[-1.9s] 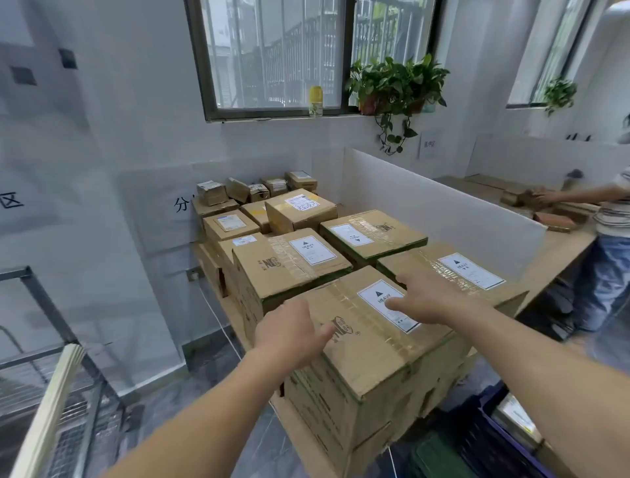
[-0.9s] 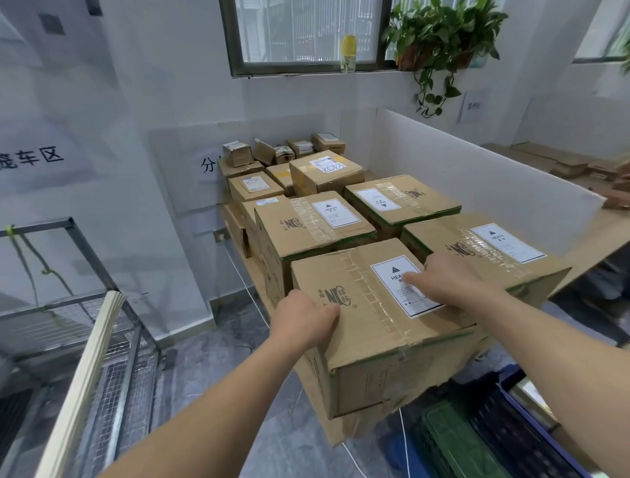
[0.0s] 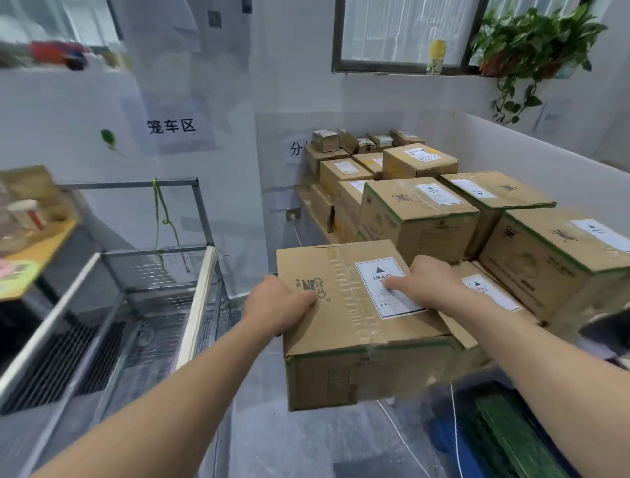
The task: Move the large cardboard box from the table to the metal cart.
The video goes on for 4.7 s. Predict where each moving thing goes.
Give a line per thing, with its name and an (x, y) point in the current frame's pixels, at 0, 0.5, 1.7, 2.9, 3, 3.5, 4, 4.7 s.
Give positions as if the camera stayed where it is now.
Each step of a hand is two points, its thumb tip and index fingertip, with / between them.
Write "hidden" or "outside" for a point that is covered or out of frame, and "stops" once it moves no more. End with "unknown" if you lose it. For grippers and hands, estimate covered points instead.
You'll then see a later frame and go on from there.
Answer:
cardboard box with HEAVY label: (359, 313) (253, 310) (71, 391) outside outside outside outside outside
left hand: (314, 291)/(292, 293) (204, 306)/(171, 308) (10, 408)/outside outside outside outside outside (47, 326)/(14, 327)
right hand: (381, 278)/(410, 284) (268, 277)/(286, 269) (73, 347)/(70, 327) outside outside outside outside (69, 302)/(64, 282)

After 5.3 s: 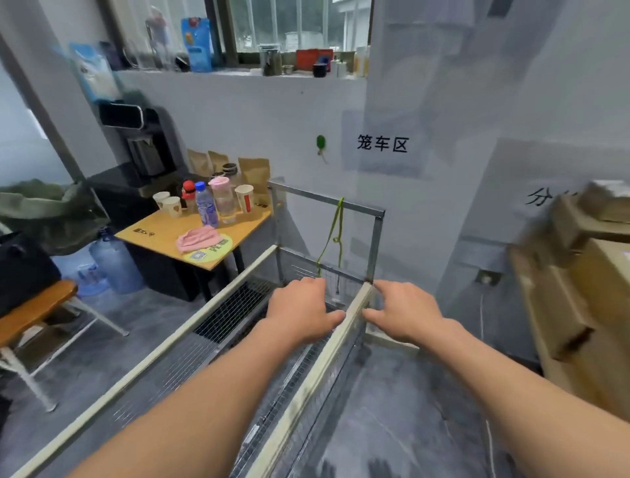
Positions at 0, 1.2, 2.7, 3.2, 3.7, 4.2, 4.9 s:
cardboard box with HEAVY label: hidden hidden outside outside outside (296, 412) (224, 350)
left hand: (344, 309)/(322, 292) outside outside outside outside (259, 394)/(233, 383) (193, 373)/(170, 370)
right hand: (365, 309)/(375, 301) outside outside outside outside (336, 385)/(346, 378) (247, 335)/(259, 320)

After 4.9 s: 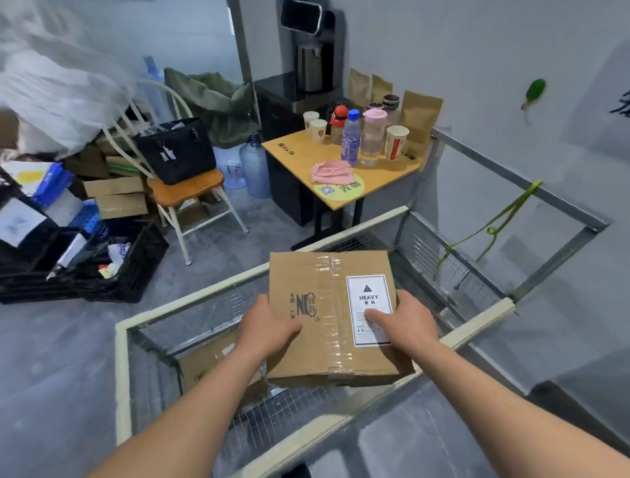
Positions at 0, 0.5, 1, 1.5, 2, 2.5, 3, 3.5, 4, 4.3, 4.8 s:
cardboard box with HEAVY label: (337, 315) (299, 322) (300, 346) (294, 338) (284, 332) (284, 327) stops
left hand: (299, 321)/(280, 305) (263, 342)/(254, 324) (276, 370)/(261, 357) (277, 356)/(265, 349) (270, 351)/(255, 339) (287, 328)/(279, 328) (331, 296)/(317, 290) (457, 335)/(429, 306) outside outside unknown
right hand: (365, 311)/(381, 299) (326, 324)/(334, 309) (330, 341)/(329, 331) (311, 333)/(313, 325) (300, 334)/(302, 320) (297, 326)/(305, 322) (341, 300)/(355, 294) (477, 348)/(497, 349) outside outside unknown

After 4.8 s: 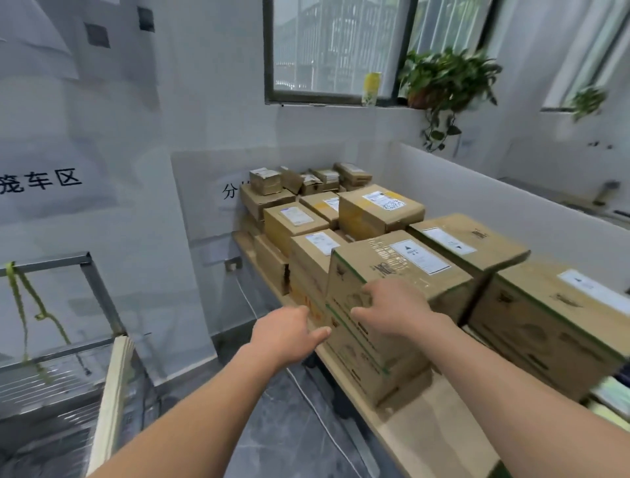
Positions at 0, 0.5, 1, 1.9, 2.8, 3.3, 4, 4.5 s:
cardboard box with HEAVY label: (399, 286) (410, 284) (416, 281) (495, 412) outside outside outside outside
left hand: (331, 325)/(308, 318) (387, 292)/(358, 296) (396, 282)/(378, 283) (471, 426)/(418, 398) outside outside outside outside
right hand: (350, 307)/(360, 305) (438, 277)/(442, 273) (432, 267)/(442, 266) (515, 362)/(521, 353) (502, 452)/(518, 456) (472, 452)/(480, 448) outside (211, 467)/(235, 441)

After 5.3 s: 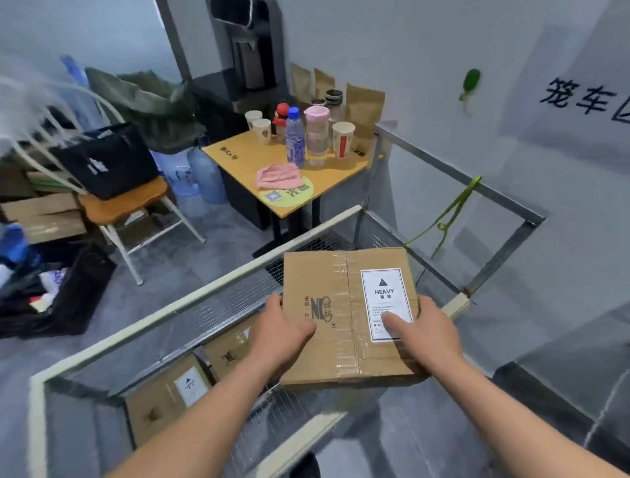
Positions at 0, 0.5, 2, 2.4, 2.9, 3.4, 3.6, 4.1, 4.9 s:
cardboard box with HEAVY label: (351, 315) (318, 279) (304, 315) (302, 312) (313, 316) stops
left hand: (311, 319)/(290, 302) (296, 296)/(275, 282) (295, 332)/(283, 328) (296, 329)/(284, 325) (314, 303)/(302, 294) (394, 268)/(381, 245) (458, 278)/(439, 250) (621, 355)/(579, 308) outside
right hand: (385, 314)/(401, 308) (340, 268)/(351, 263) (319, 311)/(322, 304) (318, 312)/(320, 305) (333, 290)/(339, 280) (419, 262)/(434, 249) (472, 282)/(485, 274) outside outside

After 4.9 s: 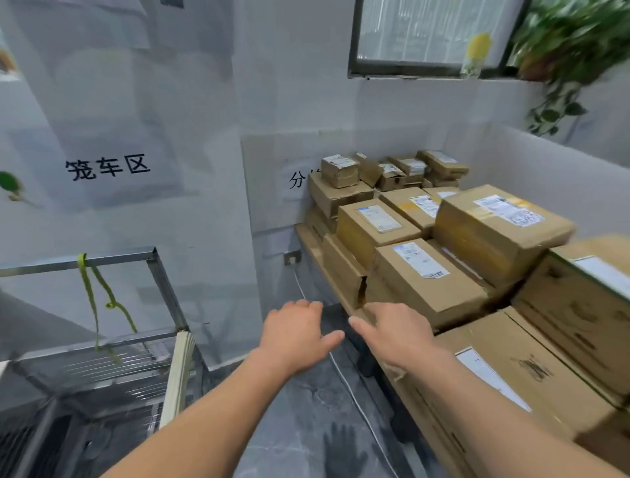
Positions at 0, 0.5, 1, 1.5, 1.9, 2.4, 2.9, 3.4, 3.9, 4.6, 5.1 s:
cardboard box with HEAVY label: (517, 389) (517, 389) (522, 383) (499, 404) (443, 429) (278, 410) (147, 360) (65, 359) outside (62, 414) (67, 414)
left hand: (342, 329)/(318, 308) (451, 362)/(418, 343) (487, 391)/(457, 378) (447, 396)/(424, 371) (393, 419)/(368, 411) (233, 393)/(205, 395) (90, 369)/(56, 391) outside outside (59, 462)/(41, 470) (66, 460)/(52, 461)
right hand: (352, 313)/(366, 310) (486, 350)/(490, 339) (528, 368)/(534, 363) (508, 381)/(530, 381) (466, 407)/(491, 406) (309, 372)/(326, 366) (180, 319)/(197, 311) (88, 320)/(100, 309) (44, 370)/(52, 353) (83, 385)/(88, 375) (84, 393)/(90, 374)

